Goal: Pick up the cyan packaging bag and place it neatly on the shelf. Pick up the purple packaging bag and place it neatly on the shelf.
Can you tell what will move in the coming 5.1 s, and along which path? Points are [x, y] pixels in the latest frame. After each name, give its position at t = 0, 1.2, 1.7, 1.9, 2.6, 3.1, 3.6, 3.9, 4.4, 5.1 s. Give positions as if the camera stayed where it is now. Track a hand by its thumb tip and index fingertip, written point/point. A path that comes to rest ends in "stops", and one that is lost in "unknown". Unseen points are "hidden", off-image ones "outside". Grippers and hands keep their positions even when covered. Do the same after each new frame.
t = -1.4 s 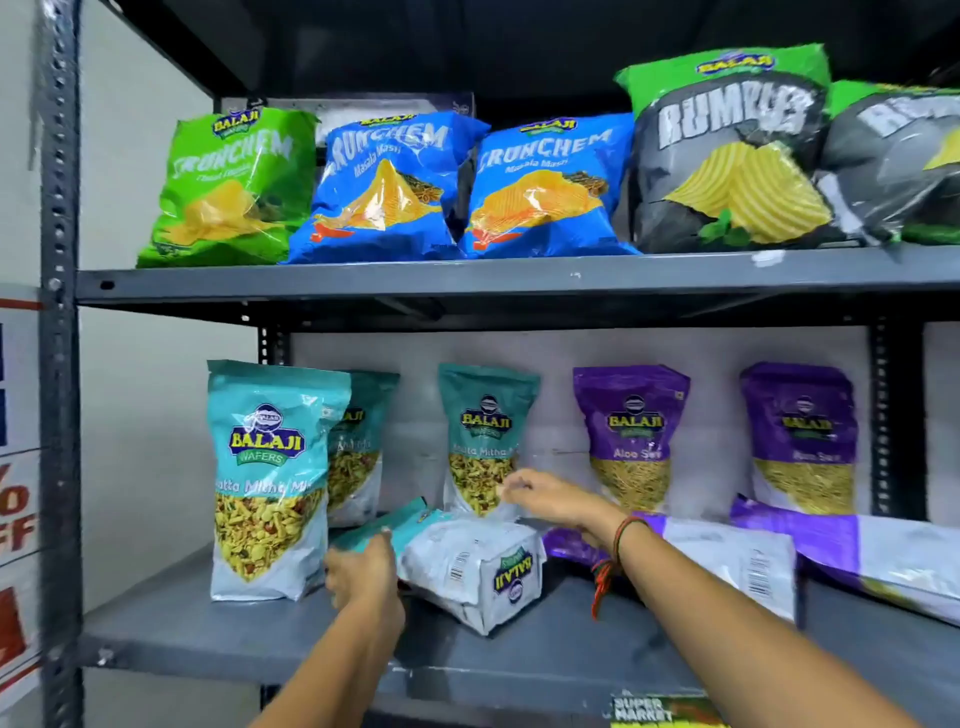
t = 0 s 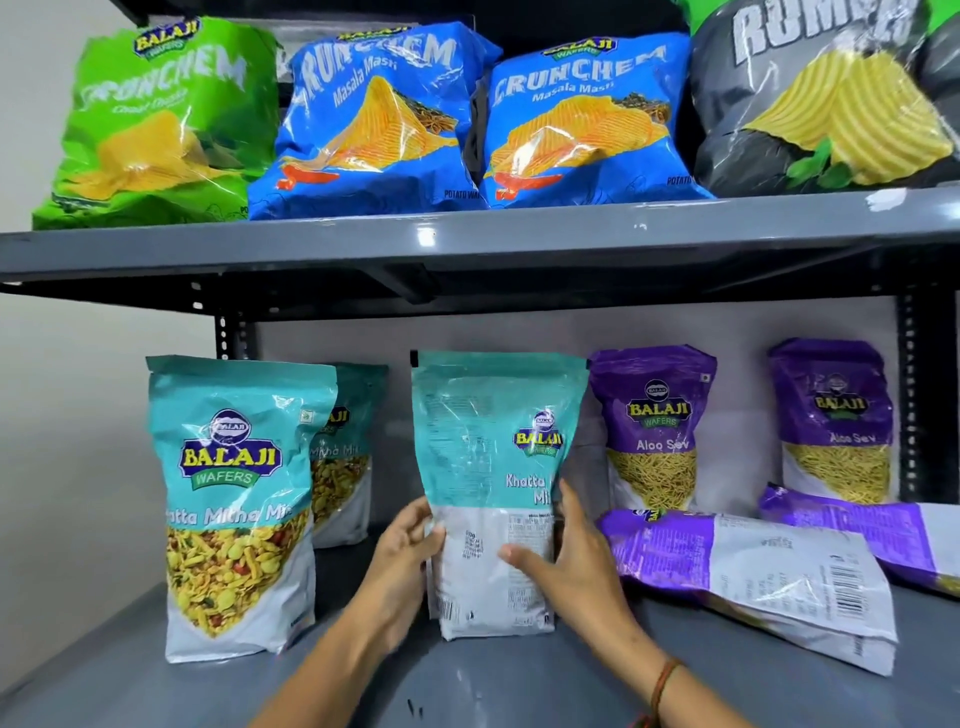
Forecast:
cyan Balaji Khatta Mitha Mix bag: [495, 495] [506, 499] [498, 497] [489, 496] [448, 498] stops
purple Balaji Aloo Sev bag: [750, 578] [750, 578] [750, 578] [750, 578] [750, 578] [731, 571] [744, 450] [714, 487] [731, 491] [699, 485]
left hand: [449, 531]/[459, 505] [471, 558]/[447, 521] [491, 592]/[463, 536] [485, 582]/[450, 529] [699, 537]/[606, 494] [765, 590]/[747, 571] [694, 464]/[719, 442] [665, 501]/[681, 491] [625, 483]/[698, 531] [748, 574]/[673, 516]
right hand: [499, 552]/[545, 475] [547, 587]/[540, 543] [531, 590]/[523, 538] [526, 587]/[515, 537] [708, 451]/[700, 447] [717, 538]/[736, 566] [769, 464]/[768, 451] [740, 517]/[762, 477] [760, 578]/[745, 509] [761, 562]/[749, 529]

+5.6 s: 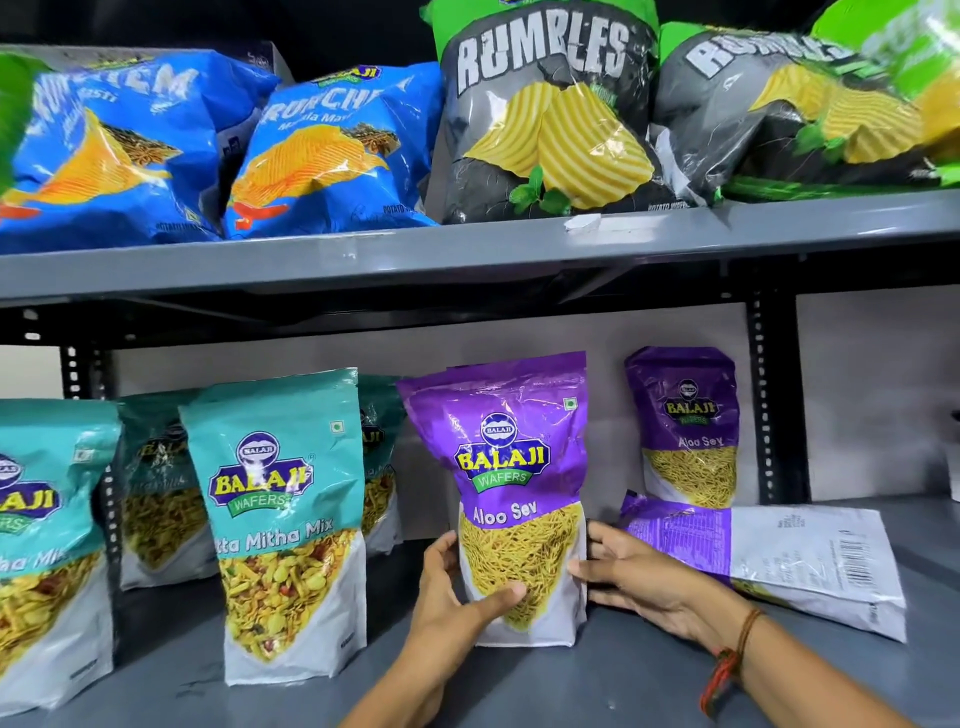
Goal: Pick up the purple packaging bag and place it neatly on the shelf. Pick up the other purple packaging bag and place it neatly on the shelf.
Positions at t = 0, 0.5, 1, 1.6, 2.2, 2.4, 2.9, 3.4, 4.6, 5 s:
purple Balaji Aloo Sev bag: [768, 557] [768, 557] [771, 555] [788, 442] [764, 476] [794, 489] [778, 479] [766, 479] [780, 482] [780, 482]
left hand: [531, 593]/[468, 530] [725, 519]/[640, 481] [798, 558]/[773, 558] [809, 479]/[740, 446] [675, 482]/[716, 496] [682, 483]/[745, 534] [815, 547]/[746, 503] [821, 565]/[742, 513] [526, 542]/[414, 495] [525, 631]/[495, 563]
right hand: [564, 573]/[548, 539] [702, 454]/[698, 428] [770, 505]/[772, 528] [807, 469]/[813, 463] [784, 588]/[809, 526] [783, 580]/[808, 509] [829, 554]/[820, 512] [821, 564]/[810, 508] [586, 579]/[611, 486] [530, 615]/[532, 536]

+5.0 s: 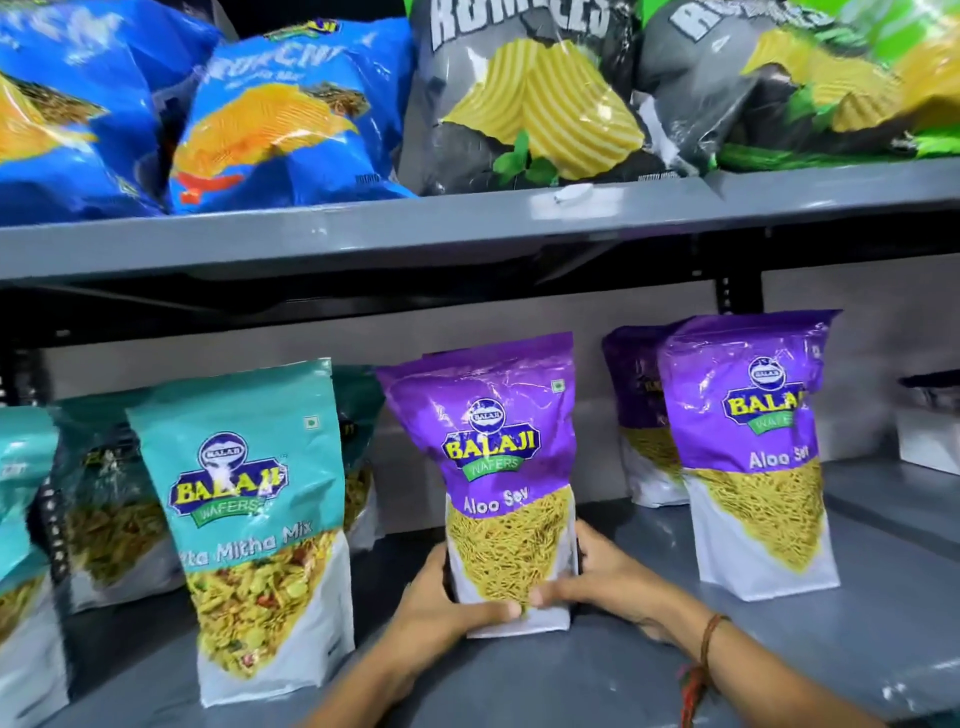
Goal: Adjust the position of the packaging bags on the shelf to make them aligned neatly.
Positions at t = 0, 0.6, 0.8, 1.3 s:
cyan Balaji Khatta Mitha Mix bag: [258, 530] [258, 530] [258, 530] [302, 520]
purple Balaji Aloo Sev bag: [498, 485] [518, 487] stops
left hand: [519, 620]/[483, 553] [546, 613]/[482, 536] [414, 540]/[378, 498] [260, 697]/[233, 581]
right hand: [524, 603]/[520, 523] [554, 584]/[580, 477] [555, 507]/[620, 424] [277, 661]/[358, 532]

